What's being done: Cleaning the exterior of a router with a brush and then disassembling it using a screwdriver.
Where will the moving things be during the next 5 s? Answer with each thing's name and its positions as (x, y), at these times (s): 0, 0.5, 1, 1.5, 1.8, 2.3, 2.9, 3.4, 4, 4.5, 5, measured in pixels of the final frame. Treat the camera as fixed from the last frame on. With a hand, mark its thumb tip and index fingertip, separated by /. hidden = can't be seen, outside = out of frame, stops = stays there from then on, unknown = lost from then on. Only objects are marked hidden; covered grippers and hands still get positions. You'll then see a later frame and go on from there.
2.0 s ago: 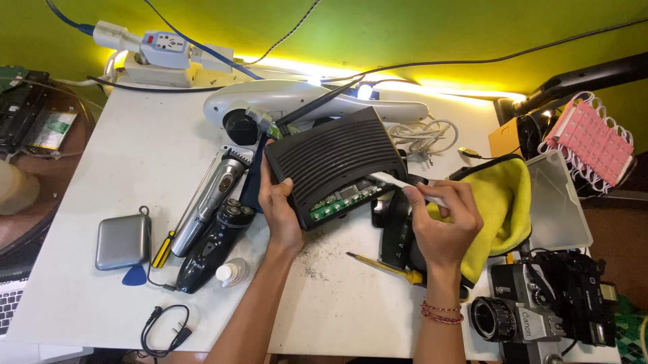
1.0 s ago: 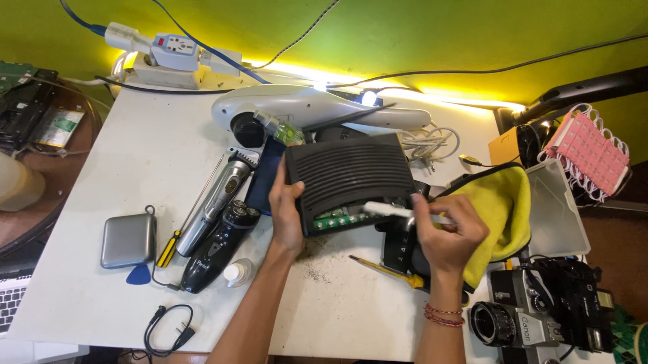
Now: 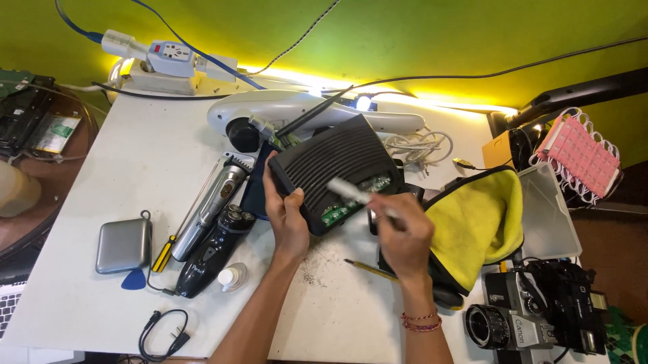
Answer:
black router: (334, 172) (326, 164) (331, 159) (339, 166) (340, 163) (344, 172) (388, 174) (373, 166) (391, 155) (374, 170) (374, 218)
white toothbrush: (364, 199) (399, 177) (345, 218) (388, 187) (418, 180) (401, 192) (443, 215) (416, 220) (451, 209) (444, 201) (469, 241)
left hand: (296, 188)/(271, 153) (279, 187)/(258, 161) (279, 181)/(263, 159) (292, 187)/(269, 157) (294, 189)/(275, 161) (302, 186)/(275, 157) (351, 221)/(326, 153) (344, 207)/(311, 148) (343, 196)/(328, 164) (322, 193)/(312, 163) (314, 219)/(295, 173)
right hand: (370, 203)/(370, 201) (407, 189)/(407, 177) (355, 223)/(352, 214) (399, 194)/(391, 190) (381, 199)/(413, 172) (374, 206)/(394, 180) (438, 203)/(425, 196) (400, 197)/(394, 200) (418, 189)/(401, 213) (443, 194)/(414, 201) (455, 227)/(425, 246)

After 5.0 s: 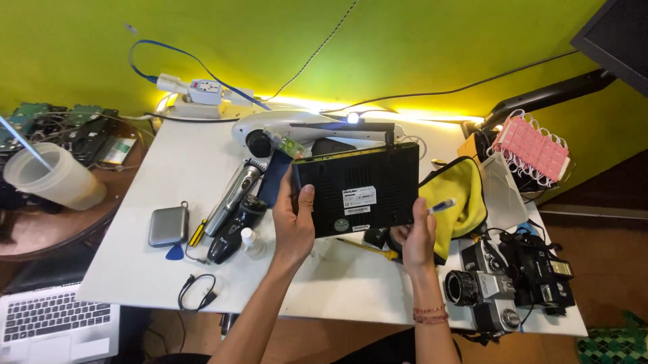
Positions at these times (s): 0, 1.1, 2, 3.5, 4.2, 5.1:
black router: (356, 189) (345, 200) (343, 254) (338, 254) (311, 212) (271, 239)
white toothbrush: (435, 209) (414, 212) (414, 266) (390, 237) (375, 267) (346, 255)
left hand: (309, 183)/(296, 154) (301, 193)/(288, 169) (293, 239)/(285, 210) (295, 238)/(286, 212) (275, 221)/(254, 194) (214, 243)/(190, 219)
right hand: (423, 199)/(403, 218) (396, 205)/(391, 230) (402, 252)/(402, 288) (391, 251)/(391, 233) (380, 280)/(371, 266) (326, 246)/(321, 240)

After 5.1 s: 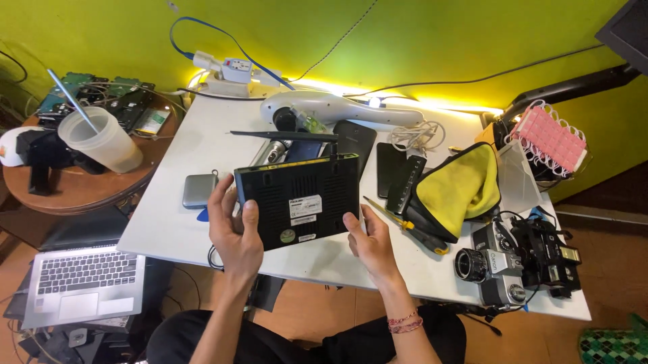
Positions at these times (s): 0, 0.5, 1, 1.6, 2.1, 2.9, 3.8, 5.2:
black router: (299, 202) (344, 137) (351, 136) (351, 147) (352, 148) stops
white toothbrush: (364, 224) (389, 172) (391, 164) (392, 164) (382, 179) (488, 216) (393, 232) (329, 212)
small clear spray bottle: (290, 193) (290, 193) (290, 193) hidden hidden (462, 219) (478, 231) (478, 231)
small clear bottle cap: (274, 196) (274, 196) (274, 196) hidden hidden (490, 199) (338, 207) (260, 232)
left hand: (248, 202)/(228, 178) (309, 125)/(295, 103) (319, 129)/(309, 105) (316, 156)/(318, 137) (311, 197)/(319, 174) (467, 213)/(479, 194) (332, 206)/(341, 196) (262, 222)/(276, 220)
right hand: (347, 215)/(342, 210) (379, 162)/(373, 165) (378, 160)/(379, 163) (381, 169)/(394, 160) (367, 185)/(378, 172) (453, 226)/(481, 203) (400, 251)/(396, 229) (330, 230)/(325, 207)

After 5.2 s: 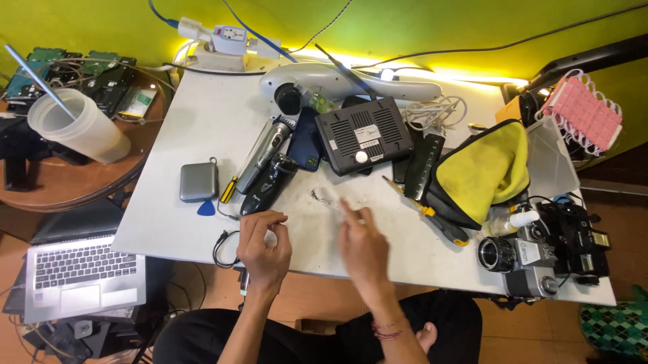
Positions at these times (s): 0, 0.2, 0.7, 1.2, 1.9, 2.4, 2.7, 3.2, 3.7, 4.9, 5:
white toothbrush: (342, 205) (377, 199) (350, 193) (336, 177) (317, 196) (306, 198) (372, 196) (318, 203) (325, 192) (342, 214) (371, 218)
right hand: (344, 225)/(338, 200) (382, 219)/(381, 199) (352, 215)/(350, 196) (344, 200)/(341, 181) (318, 225)/(312, 200) (317, 218)/(308, 199) (377, 222)/(375, 203) (323, 225)/(317, 205) (332, 212)/(327, 194) (341, 237)/(336, 212) (376, 236)/(373, 215)

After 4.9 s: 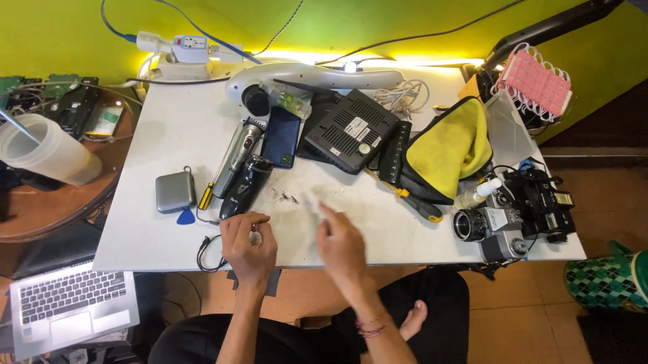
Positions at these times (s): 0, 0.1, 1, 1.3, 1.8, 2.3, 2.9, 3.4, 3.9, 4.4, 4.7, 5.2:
white toothbrush: (318, 206) (347, 207) (347, 217) (368, 217) (361, 214) (376, 193) (339, 182) (309, 183) (349, 191) (316, 171) (296, 195) (287, 194)
large screwdriver with black and yellow handle: (402, 192) (402, 192) (402, 192) (402, 192) (402, 192) (402, 192) (402, 192) (402, 192) (377, 213) (399, 202) stops
right hand: (320, 228)/(313, 206) (354, 223)/(349, 204) (347, 239)/(346, 217) (376, 236)/(372, 216) (365, 228)/(361, 207) (379, 213)/(377, 194) (344, 201)/(342, 184) (311, 202)/(305, 185) (348, 204)/(340, 187) (324, 189)/(318, 172) (305, 213)/(294, 198) (297, 213)/(289, 195)

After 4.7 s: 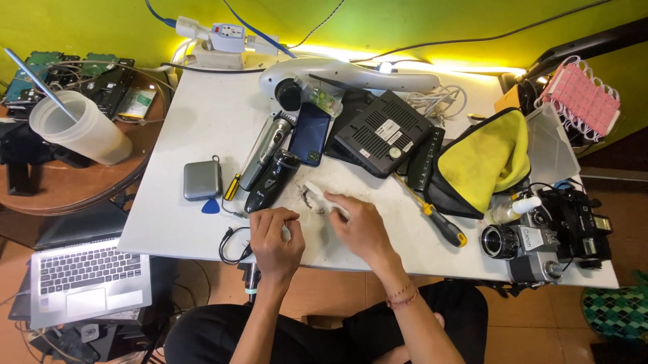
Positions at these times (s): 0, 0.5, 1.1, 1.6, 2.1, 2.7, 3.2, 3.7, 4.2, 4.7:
white toothbrush: (323, 195) (313, 193) (341, 204) (330, 214) (314, 229) (309, 238) (358, 233) (383, 260) (362, 262) (354, 251)
left hand: (283, 217)/(298, 219) (281, 218)/(296, 222) (281, 220)/(296, 220) (282, 220)/(293, 222) (280, 221)/(295, 228) (277, 220)/(293, 228) (280, 223)/(295, 229) (280, 221)/(295, 228) (274, 222)/(291, 225) (271, 223)/(289, 225)
right hand: (331, 214)/(320, 198) (322, 213)/(315, 193) (341, 227)/(338, 205) (334, 233)/(330, 211) (317, 256)/(312, 231) (315, 261)/(310, 238) (353, 257)/(349, 233) (380, 285)/(381, 261) (361, 287)/(364, 262) (347, 275)/(349, 249)

